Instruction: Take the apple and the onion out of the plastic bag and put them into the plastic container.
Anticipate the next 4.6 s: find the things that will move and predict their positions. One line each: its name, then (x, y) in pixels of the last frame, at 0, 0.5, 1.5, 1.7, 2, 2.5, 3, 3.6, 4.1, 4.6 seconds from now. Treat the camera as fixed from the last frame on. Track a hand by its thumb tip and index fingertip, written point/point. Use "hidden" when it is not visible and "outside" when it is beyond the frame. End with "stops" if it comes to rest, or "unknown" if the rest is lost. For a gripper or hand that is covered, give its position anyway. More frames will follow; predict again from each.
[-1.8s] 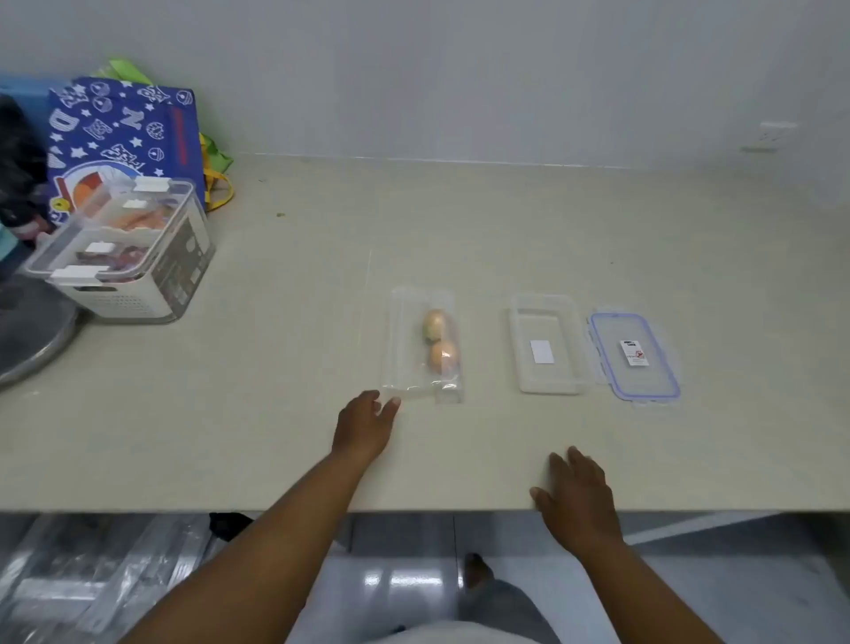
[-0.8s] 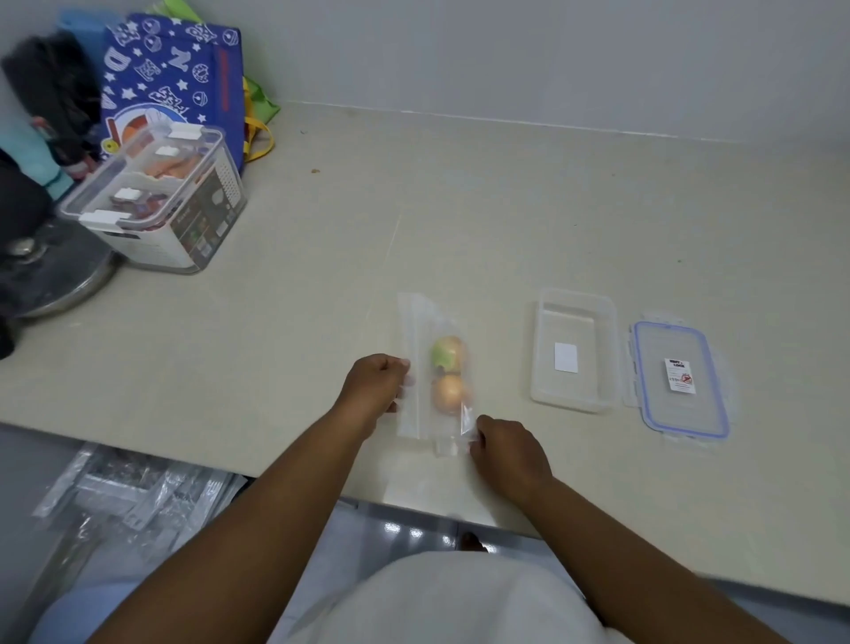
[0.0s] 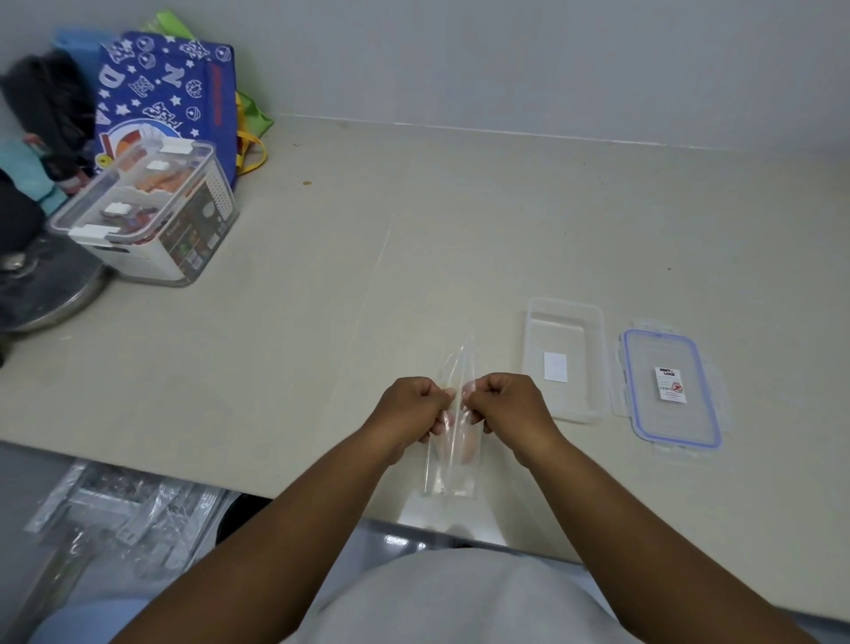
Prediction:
clear plastic bag: (453, 428) (457, 423) (452, 422) (453, 422) (452, 425) (470, 417) (466, 419) (458, 429) (473, 416) (473, 415)
green-red apple: (449, 384) (458, 395) (449, 391) (451, 392) (461, 379) (553, 373) (562, 377) stops
yellow-brown onion: (458, 444) (456, 439) (451, 434) (451, 437) (451, 434) (457, 435) (457, 434) (463, 411) (563, 325) (554, 339)
left hand: (451, 394)/(444, 408) (406, 377)/(402, 393) (418, 385)/(412, 396) (420, 388)/(414, 399) (420, 381)/(415, 393) (432, 383)/(426, 393) stops
right hand: (471, 401)/(464, 401) (508, 401)/(502, 396) (460, 400)/(451, 380) (459, 405)/(450, 383) (458, 393)/(447, 355) (554, 380)/(554, 364) (488, 367)/(481, 352) (464, 430)/(462, 400) (561, 337)/(564, 322) (558, 346)/(562, 337)

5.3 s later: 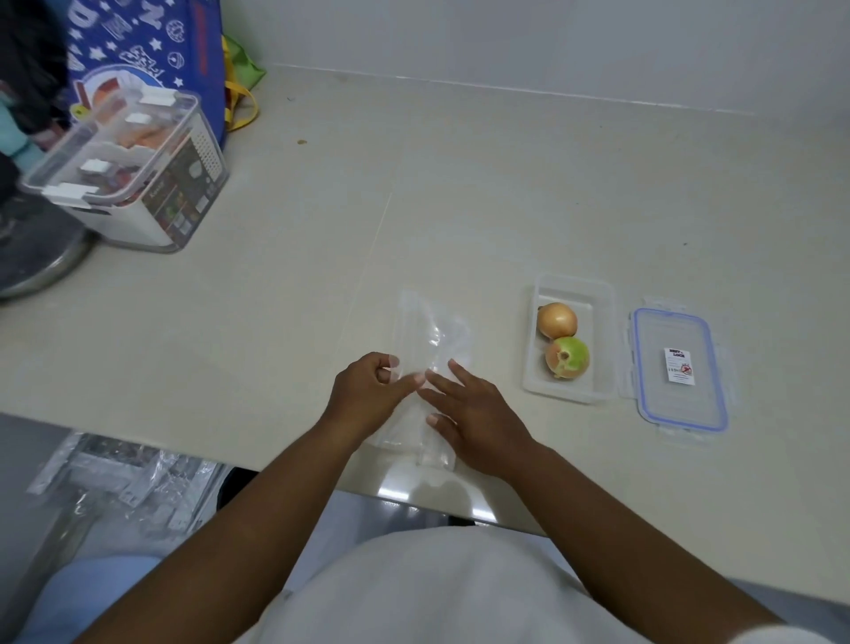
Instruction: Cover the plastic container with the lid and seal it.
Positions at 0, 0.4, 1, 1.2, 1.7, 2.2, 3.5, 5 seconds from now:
clear plastic bag: (426, 372) (413, 387) (406, 315) (406, 312) (398, 315) stops
blue-rimmed clear lid: (679, 368) (679, 368) (679, 368) (679, 368) (679, 368) (679, 368) (582, 329) (575, 333)
left hand: (412, 374)/(397, 367) (393, 431)/(384, 378) (385, 358)/(372, 323) (384, 356)/(372, 319) (481, 348)/(473, 322) (690, 393)/(664, 364) (555, 312)/(520, 302) (544, 327)/(531, 325)
right hand: (431, 415)/(420, 385) (431, 442)/(443, 393) (410, 361)/(428, 320) (410, 357)/(428, 315) (503, 392)/(520, 353) (720, 389)/(742, 383) (609, 334)/(634, 331) (592, 344)/(608, 346)

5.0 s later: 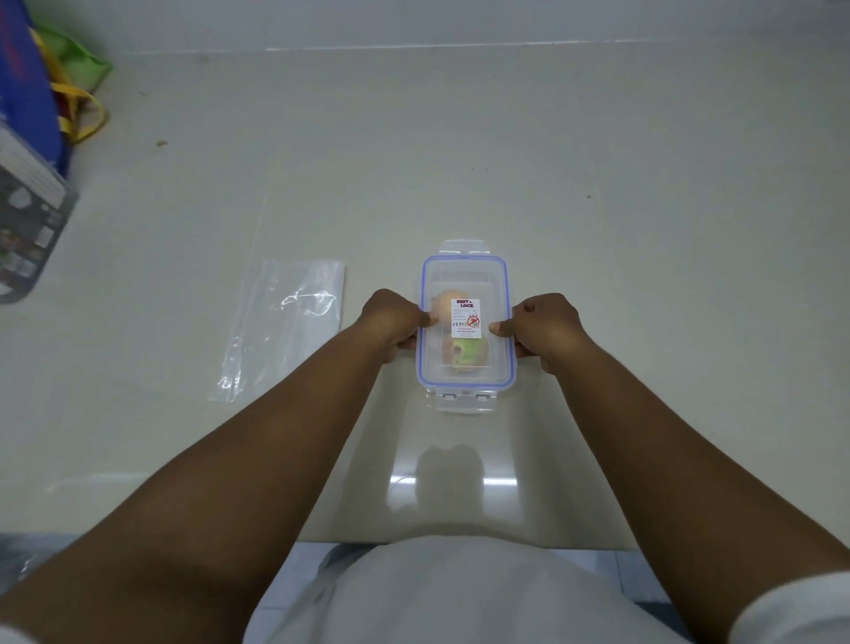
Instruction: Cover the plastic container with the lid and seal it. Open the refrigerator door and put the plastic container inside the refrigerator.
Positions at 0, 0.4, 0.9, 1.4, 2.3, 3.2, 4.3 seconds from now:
green-red apple: (465, 349) (467, 350) (458, 382) stops
yellow-brown onion: (449, 309) (448, 310) (390, 371) stops
clear plastic container: (466, 332) (466, 333) (438, 375) (444, 370) stops
blue-rimmed clear lid: (466, 321) (466, 321) (437, 364) (438, 362) (439, 360) (460, 350) (460, 350)
left hand: (435, 318)/(422, 319) (436, 325)/(412, 327) (372, 343)/(345, 327) (371, 365)/(348, 367) (374, 364)/(359, 361) (369, 451)/(372, 475) outside
right hand: (489, 329)/(507, 327) (491, 324)/(501, 321) (448, 336)/(433, 326) (486, 372)/(516, 358) (490, 372)/(512, 385) (526, 518)/(545, 498) unknown

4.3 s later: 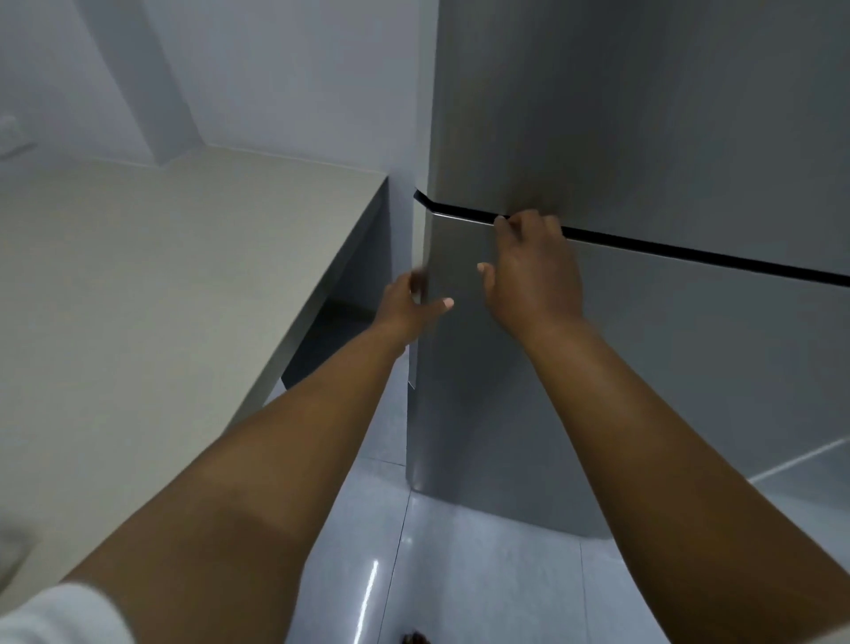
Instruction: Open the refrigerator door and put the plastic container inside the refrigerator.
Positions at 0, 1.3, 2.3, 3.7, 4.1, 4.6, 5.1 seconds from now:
green-red apple: outside outside outside outside outside (60, 520) (338, 473)
yellow-brown onion: outside outside outside outside outside outside (292, 496)
clear plastic container: outside outside outside outside outside (88, 537) (344, 488)
blue-rimmed clear lid: outside outside outside outside outside (93, 524) (347, 480)
gray refrigerator door: (637, 398) (691, 586) outside hidden hidden hidden (733, 630)
left hand: (451, 301)/(429, 279) outside outside outside outside outside (303, 511)/(305, 477)
right hand: (488, 266)/(508, 228) outside/(664, 582) unknown

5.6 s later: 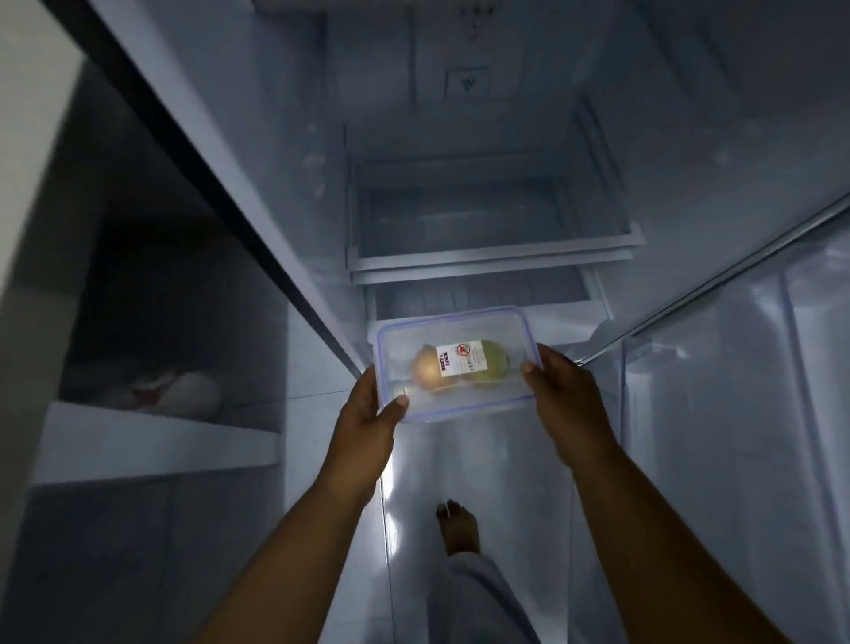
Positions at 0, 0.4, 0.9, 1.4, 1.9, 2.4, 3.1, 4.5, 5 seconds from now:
green-red apple: (486, 361) (512, 283) (492, 224) (489, 219) (489, 219) (489, 219) (489, 219) hidden hidden
yellow-brown onion: (433, 369) (485, 284) (468, 234) (468, 231) (468, 231) (468, 231) (468, 231) hidden hidden
clear plastic container: (458, 368) (477, 279) (468, 238) (468, 237) (468, 237) (468, 237) (468, 237) hidden hidden
blue-rimmed clear lid: (458, 360) (477, 271) (468, 228) (470, 225) (470, 225) (470, 225) (470, 225) hidden hidden
gray refrigerator door: (750, 451) (750, 451) (750, 451) (750, 451) (750, 451) (750, 451) hidden hidden (547, 130)
left hand: (404, 396)/(396, 359) (429, 291)/(438, 274) (421, 231)/(420, 226) (413, 227)/(392, 233) (405, 476)/(390, 432) unknown
right hand: (524, 364)/(518, 347) (518, 275)/(514, 274) (503, 212)/(506, 220) (517, 207)/(525, 215) (564, 460)/(580, 422) unknown

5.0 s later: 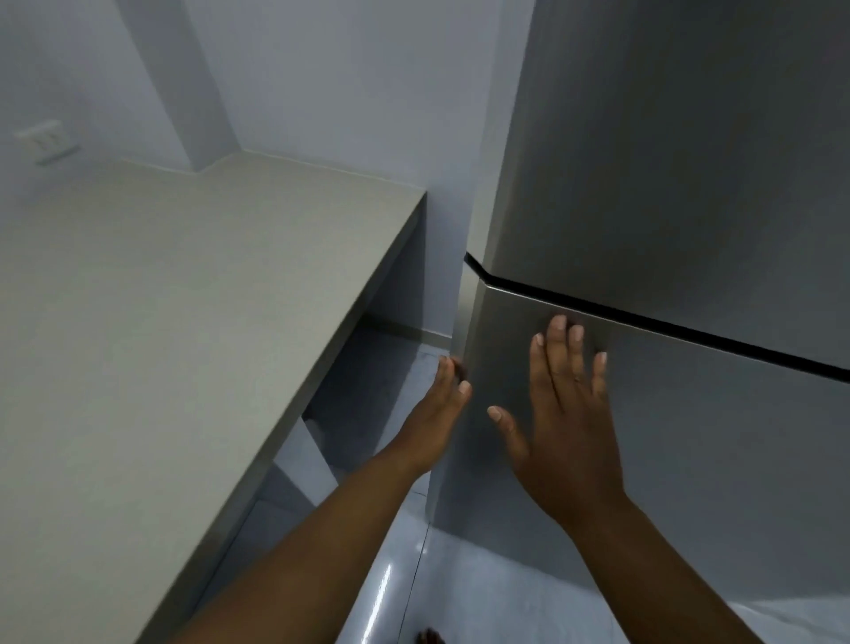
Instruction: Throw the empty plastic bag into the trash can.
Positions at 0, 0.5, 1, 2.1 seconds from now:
gray refrigerator door: (644, 458) (480, 477) hidden hidden
left hand: (469, 380)/(453, 353) (233, 572)/(223, 531) outside outside
right hand: (498, 403)/(543, 337) (268, 575)/(276, 498) outside outside

